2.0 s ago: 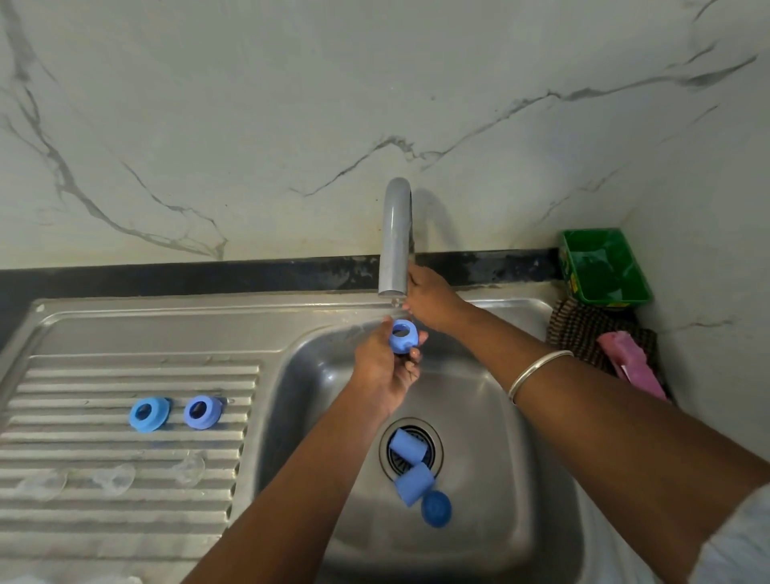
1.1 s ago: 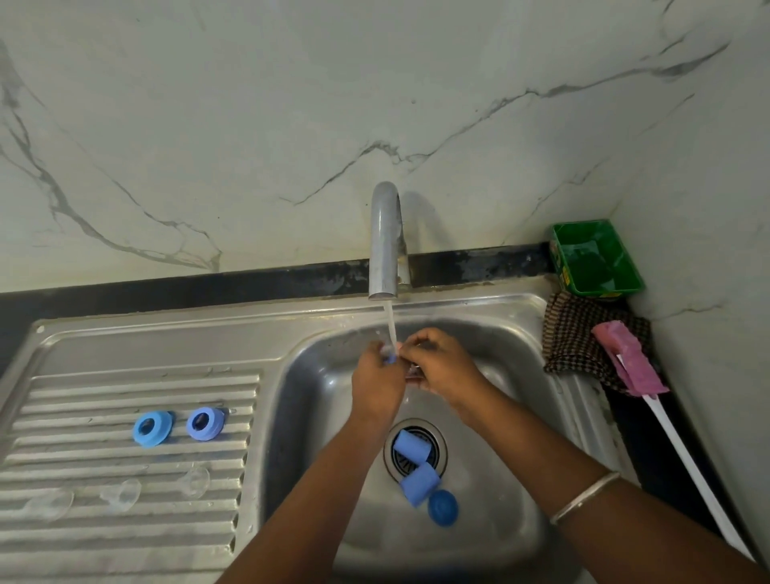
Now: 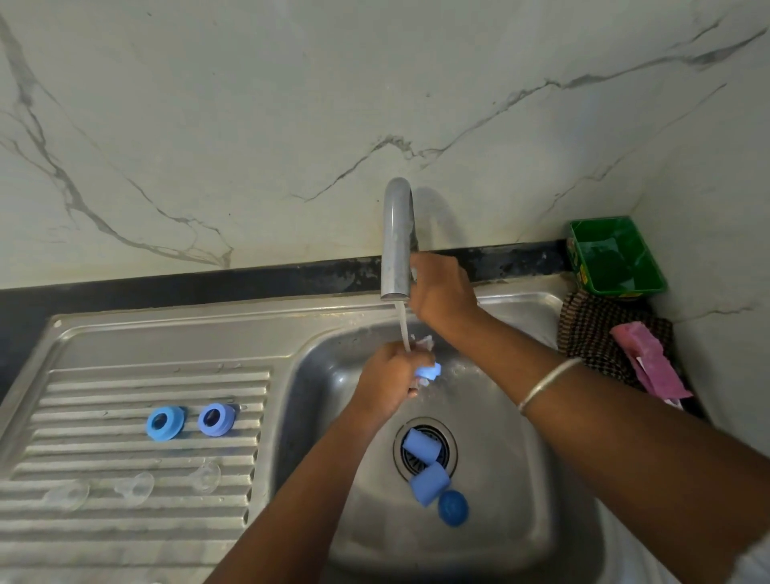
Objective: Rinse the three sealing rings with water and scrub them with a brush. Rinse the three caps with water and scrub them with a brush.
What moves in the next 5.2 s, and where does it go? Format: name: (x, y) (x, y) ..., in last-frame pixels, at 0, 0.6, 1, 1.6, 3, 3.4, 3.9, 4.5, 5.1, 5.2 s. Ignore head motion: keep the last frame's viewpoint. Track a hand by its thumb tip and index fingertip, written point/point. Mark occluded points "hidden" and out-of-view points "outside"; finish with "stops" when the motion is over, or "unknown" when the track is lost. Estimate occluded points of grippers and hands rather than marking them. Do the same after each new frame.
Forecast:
periwinkle bottle ring: (427, 371) (413, 387) (420, 473) (395, 480) (100, 418) (99, 428) (106, 424) stops
light blue bottle cap: (430, 483) (430, 483) (430, 483) (430, 483) (430, 483) (430, 483) (430, 483) (428, 485) (419, 488) (416, 469)
left hand: (429, 357)/(432, 360) (432, 400)/(414, 387) (423, 459)/(430, 477) (373, 480)/(387, 507) (271, 496)/(275, 477) (270, 491)/(269, 489) (267, 503)/(273, 487) (325, 487)/(330, 465) (350, 498)/(352, 474) (358, 498)/(358, 477)
right hand: (399, 282)/(409, 274) (422, 323)/(424, 333) (425, 489)/(414, 452) (390, 483)/(405, 483) (114, 425)/(97, 410) (116, 433)/(107, 421) (169, 416)/(166, 392) (437, 511)/(425, 484) (421, 488)/(416, 481) (417, 491)/(410, 472)

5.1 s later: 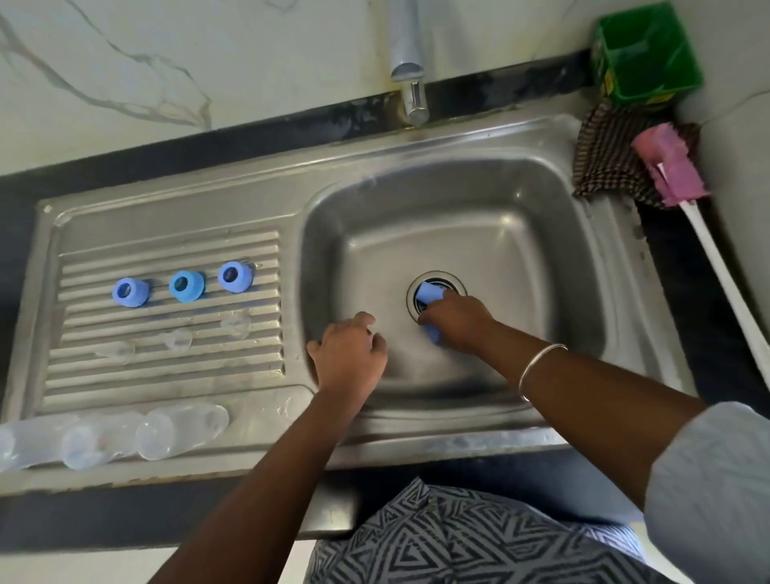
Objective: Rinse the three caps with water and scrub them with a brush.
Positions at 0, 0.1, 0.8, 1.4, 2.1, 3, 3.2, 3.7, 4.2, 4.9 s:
light blue bottle cap: (433, 331) (429, 314) (426, 279) (403, 221) (422, 188) (421, 192) (409, 190) (416, 191) (408, 183) (424, 204)
chrome tap handle: (415, 101) (415, 101) (415, 101) (416, 95) (424, 98) (421, 83) (421, 83) (421, 83) (421, 83) (417, 89)
left hand: (373, 332)/(371, 316) (380, 332)/(378, 318) (425, 268)/(430, 277) (390, 206)/(407, 210) (409, 171)/(424, 172) (401, 159)/(428, 182) (407, 163)/(422, 183) (430, 222)/(420, 180) (436, 196)/(413, 173) (436, 222)/(424, 183)
right hand: (435, 325)/(430, 322) (432, 327)/(425, 314) (424, 280)/(431, 257) (429, 75)/(421, 75) (410, 98)/(402, 105) (409, 184)/(412, 172) (409, 182)/(400, 196) (411, 211)/(408, 168) (452, 151)/(454, 130) (412, 87)/(419, 87)

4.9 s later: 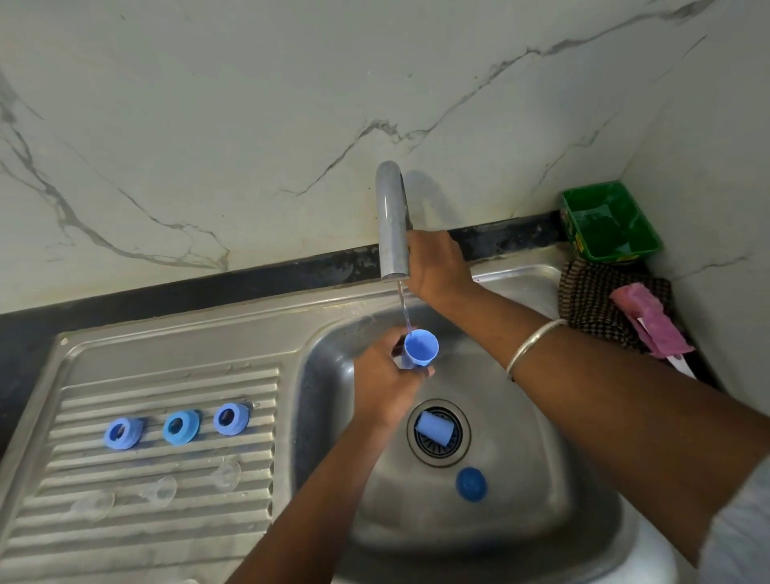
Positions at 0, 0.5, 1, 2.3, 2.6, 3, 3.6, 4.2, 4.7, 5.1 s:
light blue bottle cap: (420, 348) (422, 362) (470, 401) (364, 442) (351, 476) (357, 454) (361, 464) (369, 459) (368, 463) (359, 463)
pink sponge brush with white handle: (676, 359) (676, 359) (704, 364) (374, 556) outside outside outside (397, 581) outside outside
left hand: (432, 369)/(419, 332) (414, 378)/(415, 349) (466, 421)/(470, 368) (345, 427)/(373, 445) (337, 435)/(370, 471) (322, 427)/(374, 430) (338, 437)/(381, 430) (344, 436)/(390, 427) (338, 429)/(385, 433) (352, 430)/(384, 453)
right hand: (406, 253)/(412, 249) (454, 301)/(453, 299) (637, 342)/(644, 317) (391, 511)/(346, 469) (400, 533)/(352, 488) (376, 517)/(359, 473) (377, 509)/(359, 460) (380, 496)/(368, 446) (389, 522)/(357, 481) (379, 512)/(363, 480)

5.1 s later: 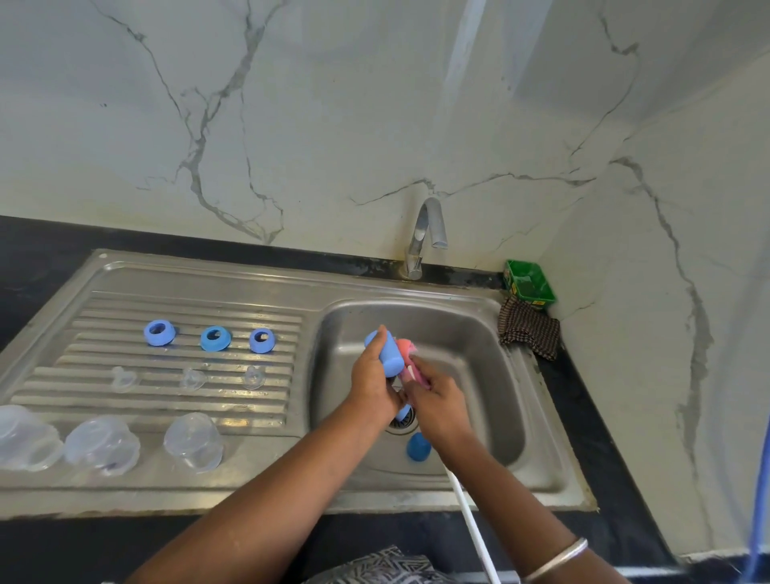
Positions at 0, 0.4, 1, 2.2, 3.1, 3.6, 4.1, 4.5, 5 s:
light blue bottle cap: (389, 354) (373, 354) (387, 359) (382, 376) (380, 376) (393, 373) (395, 373) (410, 367) (402, 359)
pink sponge brush with white handle: (422, 384) (422, 393) (434, 391) (438, 382) (416, 377) (425, 391) (442, 375) (442, 378) (446, 371)
left hand: (390, 332)/(407, 349) (382, 323)/(398, 353) (400, 344)/(401, 353) (399, 394)/(391, 358) (401, 400)/(397, 378) (384, 376)/(402, 356) (410, 387)/(412, 373) (419, 389)/(428, 359) (414, 381)/(417, 346)
right hand: (407, 370)/(399, 353) (407, 385)/(399, 350) (423, 386)/(418, 350) (436, 385)/(429, 372) (425, 389)/(422, 385) (423, 384)/(415, 401) (451, 377)/(442, 376) (438, 370)/(453, 392) (447, 369)/(445, 381)

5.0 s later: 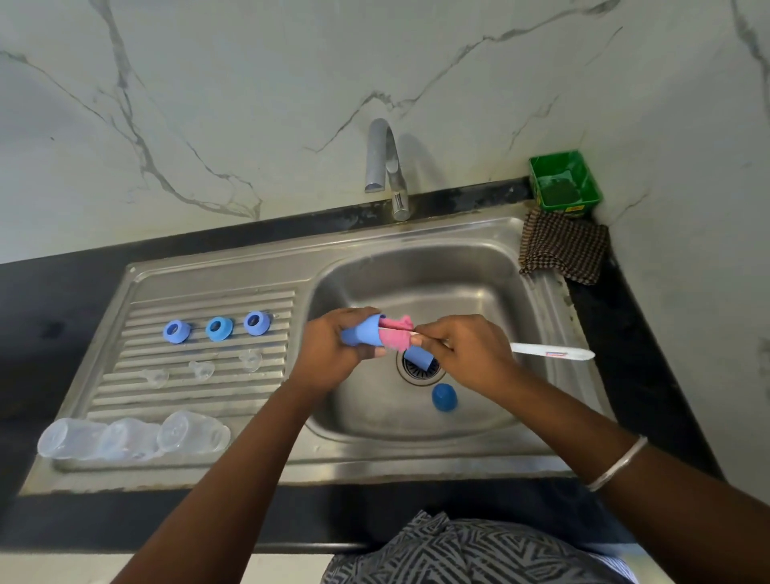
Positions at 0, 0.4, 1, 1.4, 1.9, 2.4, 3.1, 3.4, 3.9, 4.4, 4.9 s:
light blue bottle cap: (363, 331) (381, 315) (417, 291) (411, 273) (398, 250) (396, 244) (391, 253) (381, 275) (387, 263) (394, 264) (397, 262)
pink sponge brush with white handle: (419, 335) (494, 295) (587, 267) (581, 259) stops
left hand: (382, 352)/(379, 314) (400, 327)/(379, 305) (437, 292)/(415, 285) (429, 274)/(408, 266) (416, 258)/(396, 246) (415, 259)/(396, 241) (396, 249)/(399, 251) (374, 257)/(387, 275) (372, 289)/(381, 284) (375, 262)/(388, 273) (410, 258)/(391, 250)
right hand: (415, 335)/(418, 346) (496, 298)/(494, 297) (582, 297)/(595, 274) (518, 266)/(528, 233) (407, 188)/(395, 196) (391, 195)/(395, 215) (395, 244)/(393, 245) (377, 261)/(381, 272) (385, 281)/(386, 255) (387, 270)/(396, 260) (405, 209)/(411, 199)

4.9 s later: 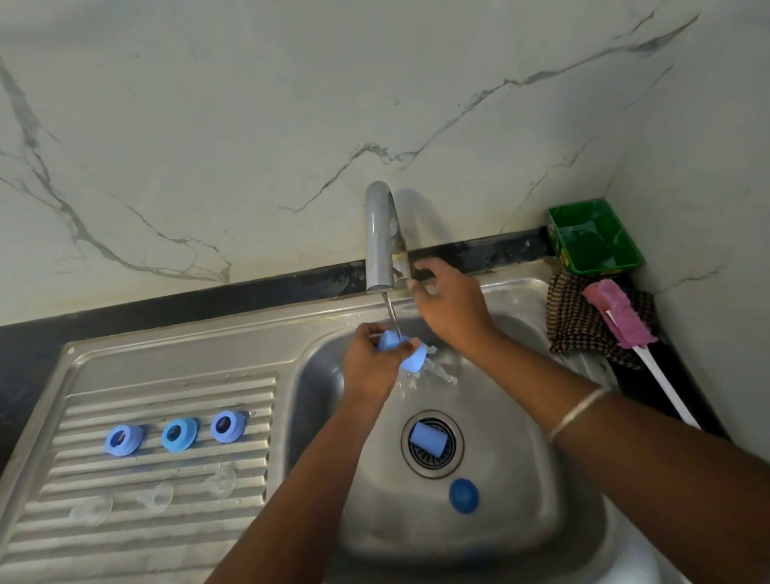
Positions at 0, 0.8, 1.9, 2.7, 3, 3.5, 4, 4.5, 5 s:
light blue bottle cap: (404, 352) (379, 397) (339, 449) (223, 380) stops
dark blue bottle cap: (463, 495) (463, 495) (463, 495) (463, 495) (463, 495) (463, 495) (463, 495) (456, 487) (411, 420)
left hand: (418, 341)/(395, 331) (394, 413)/(373, 378) (295, 494)/(288, 456) (281, 495)/(280, 449) (284, 498)/(281, 450) (282, 499)/(283, 451) (341, 498)/(356, 477) (392, 488)/(399, 482) (419, 416)/(420, 421)
right hand: (411, 283)/(416, 267) (416, 320)/(412, 307) (333, 466)/(338, 433) (237, 393)/(223, 366) (240, 396)/(222, 353) (332, 423)/(329, 401) (441, 502)/(450, 479) (461, 487)/(456, 475) (413, 440)/(426, 425)

